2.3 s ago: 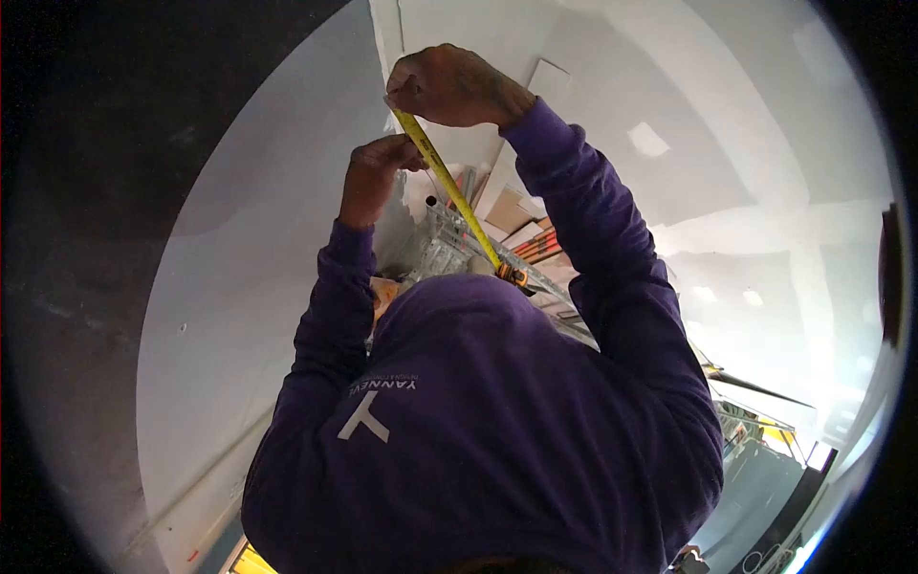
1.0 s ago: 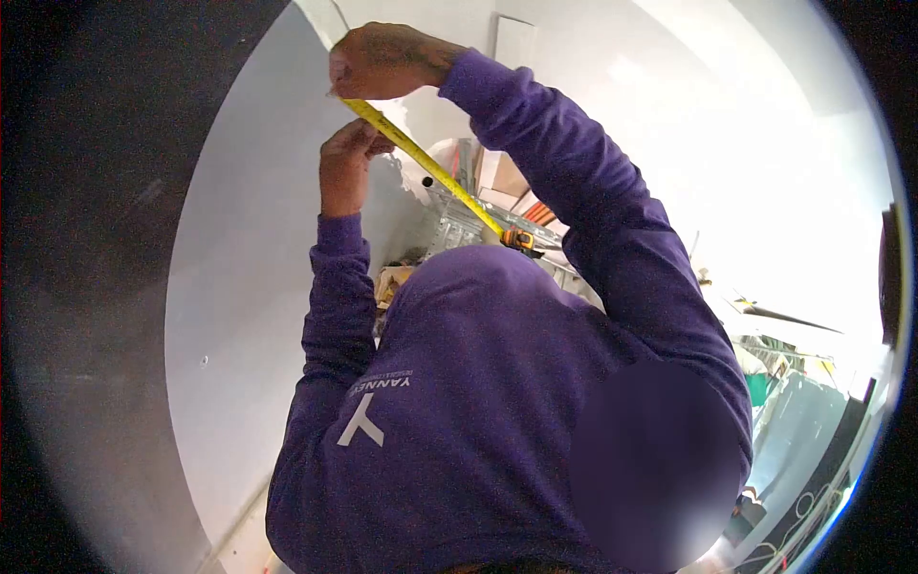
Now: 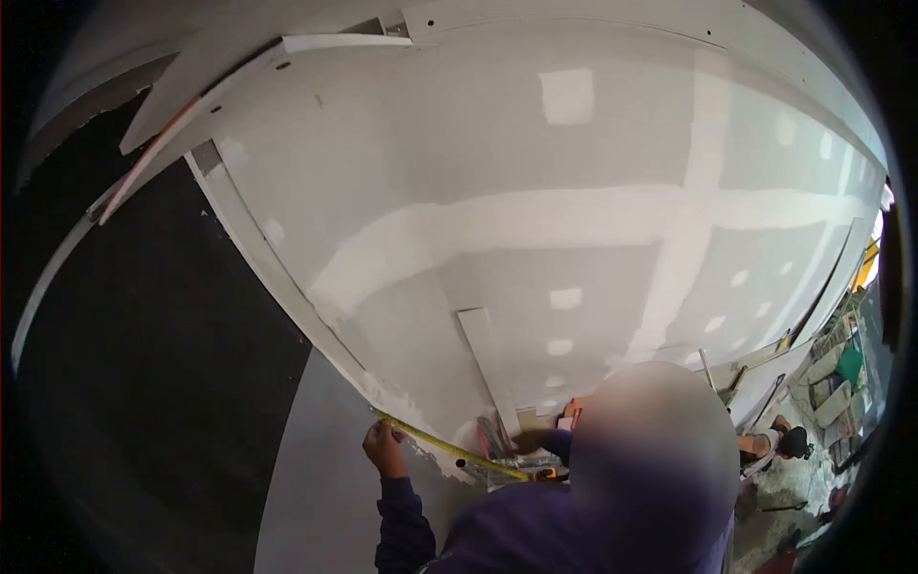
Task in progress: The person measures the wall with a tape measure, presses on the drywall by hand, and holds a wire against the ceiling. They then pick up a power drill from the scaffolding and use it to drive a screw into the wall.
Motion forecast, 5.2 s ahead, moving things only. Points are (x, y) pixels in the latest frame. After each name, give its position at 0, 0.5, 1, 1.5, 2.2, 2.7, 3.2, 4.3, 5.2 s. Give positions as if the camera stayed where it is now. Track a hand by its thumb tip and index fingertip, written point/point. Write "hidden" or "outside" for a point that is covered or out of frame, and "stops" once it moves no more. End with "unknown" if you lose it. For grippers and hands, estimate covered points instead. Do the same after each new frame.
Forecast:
yellow and orange tape measure: (544, 475) (546, 476) (555, 470) (534, 479) (536, 504) (624, 489) stops
left hand: (385, 422)/(393, 431) (401, 417)/(404, 421) (456, 488)/(454, 490) (455, 516)/(459, 521) (418, 473)/(424, 471) (646, 388)/(653, 406) (757, 389)/(761, 421) (556, 159)/(557, 147) (580, 138)/(580, 129)
right hand: (502, 454)/(502, 442) (543, 479)/(539, 482) (547, 477)/(548, 477) (556, 483)/(554, 483) (547, 509)/(556, 504) (625, 540)/(630, 544) (606, 564)/(606, 563) (624, 445)/(633, 447) (580, 316)/(583, 308)

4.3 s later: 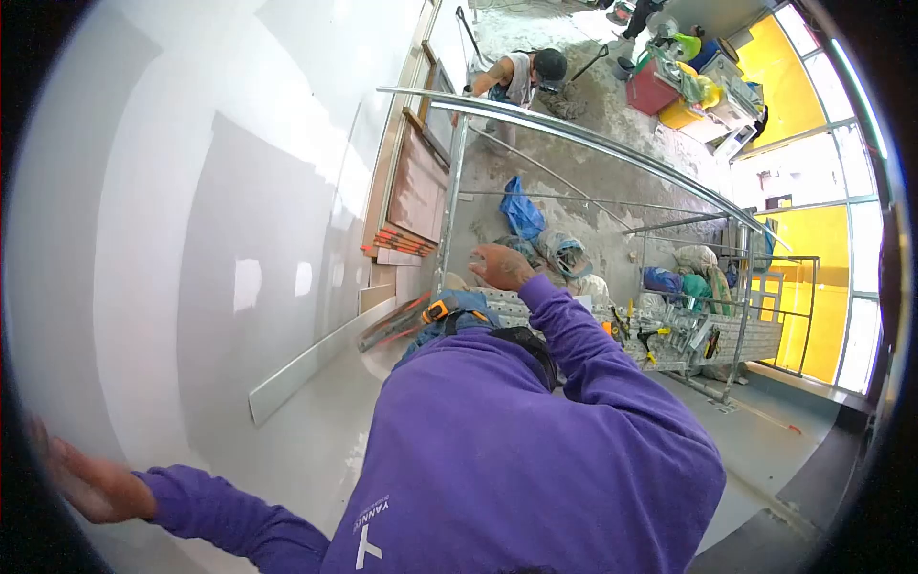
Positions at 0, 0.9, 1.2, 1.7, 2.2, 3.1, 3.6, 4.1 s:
right hand: (473, 267)/(477, 252) (276, 278)/(265, 267) (300, 342)/(290, 331) (367, 280)/(368, 267) (438, 290)/(440, 277) (397, 286)/(391, 273) (360, 320)/(348, 311) (368, 324)/(354, 315)

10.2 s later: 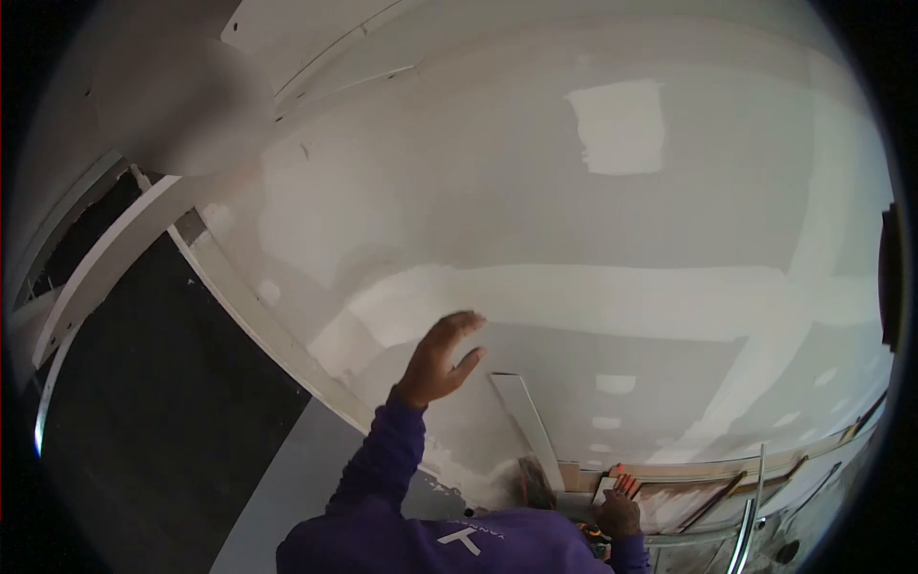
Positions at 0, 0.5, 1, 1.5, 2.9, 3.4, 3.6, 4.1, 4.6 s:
left hand: (483, 351)/(484, 324) (599, 175)/(605, 135) (574, 140)/(577, 112) (648, 182)/(639, 144) (604, 163)/(608, 135) stops
right hand: (594, 510)/(608, 498) (599, 506)/(614, 498) (611, 483)/(617, 480) (619, 530)/(623, 530) (598, 507)/(608, 495) (599, 494)/(612, 485) (598, 497)/(611, 485) (597, 498)/(609, 489) (594, 491)/(603, 476)

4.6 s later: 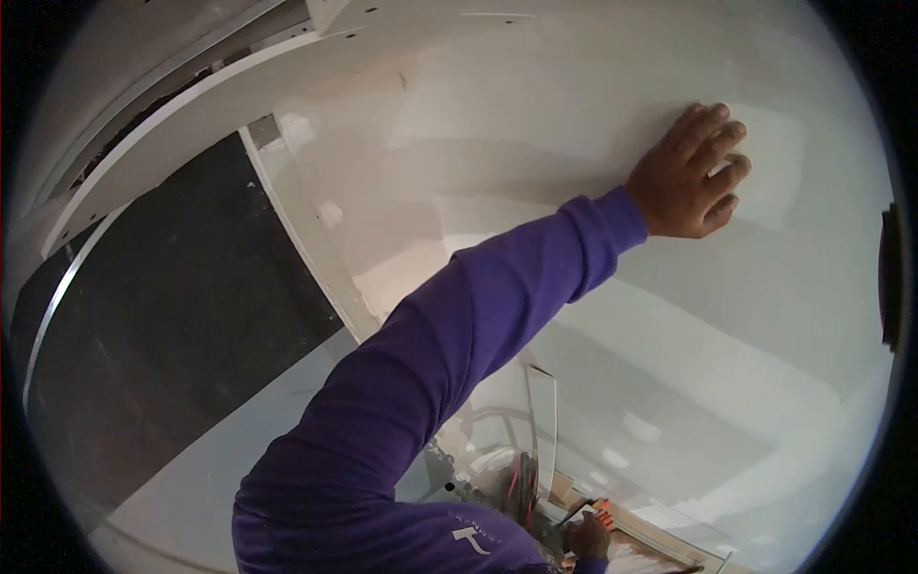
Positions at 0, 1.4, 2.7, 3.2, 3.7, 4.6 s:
left hand: (729, 200)/(742, 169) (637, 449)/(675, 430) (399, 498)/(402, 494) (398, 504)/(400, 500) (469, 415)/(480, 391) (401, 118)/(302, 25)
right hand: (569, 526)/(585, 515) (480, 573)/outside (410, 548)/(425, 552) (402, 545)/(419, 547) (410, 538)/(422, 538) (413, 546)/(438, 548)

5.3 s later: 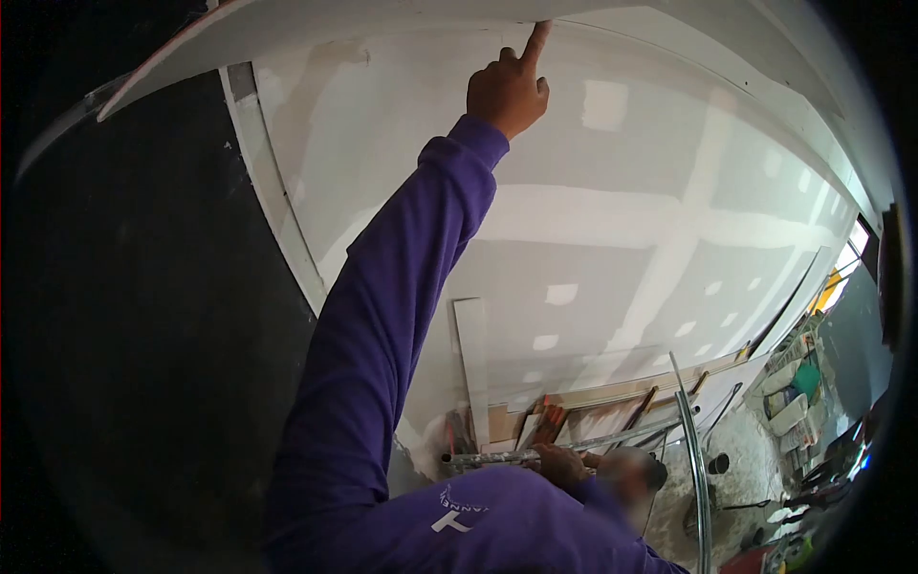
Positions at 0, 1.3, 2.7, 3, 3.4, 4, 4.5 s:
left hand: (539, 84)/(542, 20) (530, 82)/(543, 20) (470, 466)/(468, 453) (466, 448)/(460, 445) (442, 458)/(440, 450) (487, 457)/(477, 450) (500, 456)/(490, 449)
right hand: (530, 465)/(538, 452) (530, 472)/(543, 459) (531, 470)/(538, 459) (555, 477)/(560, 471) (597, 497)/(598, 496) (586, 502)/(586, 500) (585, 503)/(583, 499)

